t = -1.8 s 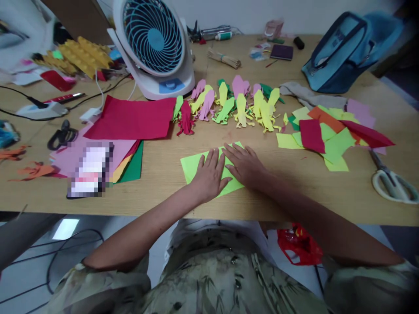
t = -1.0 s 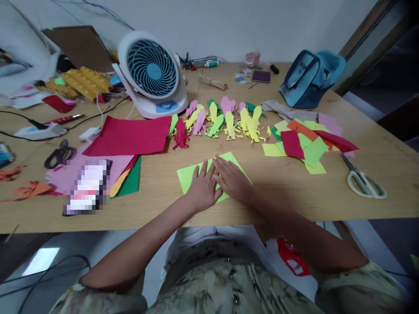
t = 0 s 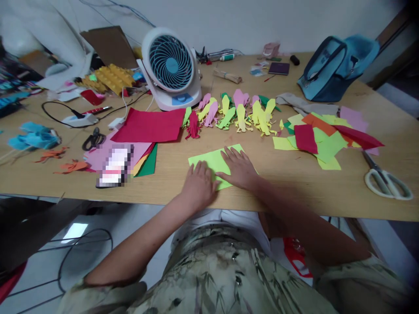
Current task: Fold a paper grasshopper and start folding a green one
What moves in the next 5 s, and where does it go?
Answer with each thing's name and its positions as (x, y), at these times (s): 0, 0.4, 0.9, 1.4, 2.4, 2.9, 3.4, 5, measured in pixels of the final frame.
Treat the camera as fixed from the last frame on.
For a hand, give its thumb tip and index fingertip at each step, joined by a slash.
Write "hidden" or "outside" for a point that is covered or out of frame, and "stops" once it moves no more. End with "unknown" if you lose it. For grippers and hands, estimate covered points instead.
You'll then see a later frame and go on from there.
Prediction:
large lime green paper sheet: (217, 167) (219, 169) (219, 169) (218, 168) (217, 169) (217, 168) (218, 168) (255, 196)
left hand: (220, 180)/(212, 170) (230, 166)/(219, 152) (233, 177)/(225, 159) unknown
right hand: (219, 172)/(221, 153) (225, 166)/(221, 153) (231, 162)/(224, 151) (230, 173)/(227, 155) (221, 169)/(220, 154) unknown

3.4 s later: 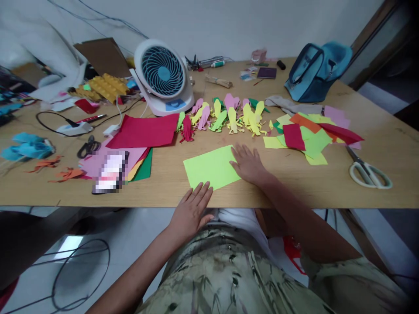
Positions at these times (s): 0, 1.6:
large lime green paper sheet: (213, 169) (247, 193)
left hand: (215, 216)/(213, 190) (224, 200)/(223, 180)
right hand: (234, 161)/(234, 147) (250, 206)/(252, 219)

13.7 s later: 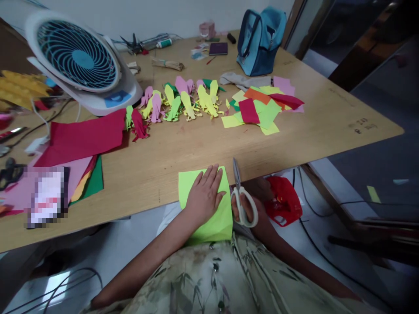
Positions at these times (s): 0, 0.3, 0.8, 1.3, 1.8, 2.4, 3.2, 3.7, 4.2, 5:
large lime green paper sheet: (206, 205) (200, 195) (193, 177) (189, 174) (181, 162) (181, 160) (213, 126) (196, 123) (176, 120) (167, 124)
smaller lime green paper offcut: hidden hidden hidden hidden hidden hidden (190, 166) (190, 150) (190, 155) (238, 107)
white-handled scissors: hidden (294, 149) (306, 111) (298, 115) stops
left hand: (224, 191)/(222, 170) (216, 176)/(213, 158) (205, 160)/(201, 145) (201, 155)/(197, 141) (191, 143)/(190, 130) (171, 133)/(173, 126) (193, 150)/(191, 149) (193, 145)/(191, 127) (144, 118)/(151, 115) (141, 119)/(142, 115)

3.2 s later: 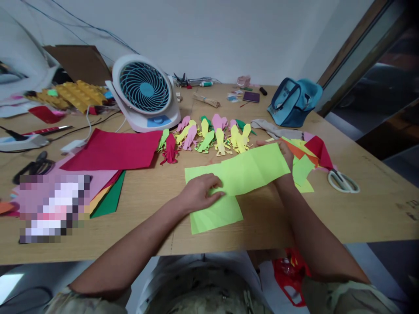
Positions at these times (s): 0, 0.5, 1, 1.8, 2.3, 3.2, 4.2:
large lime green paper sheet: (247, 171) (232, 165) (215, 159) (203, 158) (207, 166) (206, 179) (212, 188)
smaller lime green paper offcut: (213, 208) (220, 191) (218, 197) (278, 159) (303, 136) (288, 156) (288, 156)
left hand: (224, 193)/(220, 189) (228, 190)/(226, 168) (187, 151)/(191, 147) (182, 150)/(182, 145) (189, 154)/(189, 151) (193, 167)/(194, 163) (225, 224)/(229, 189)

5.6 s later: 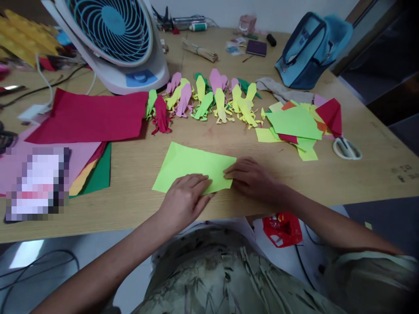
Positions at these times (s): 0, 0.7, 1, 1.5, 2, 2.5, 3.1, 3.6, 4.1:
large lime green paper sheet: (193, 168) (194, 167) (195, 166) (199, 166) (200, 164) (199, 163) stops
left hand: (212, 193)/(213, 184) (211, 169)/(206, 174) (207, 162)/(201, 168) (205, 156)/(200, 156) (205, 154)/(201, 155) (204, 154)/(200, 154) stops
right hand: (232, 179)/(225, 180) (235, 174)/(235, 176) (235, 172)/(239, 176) (234, 169)/(240, 174) (234, 167)/(241, 172) stops

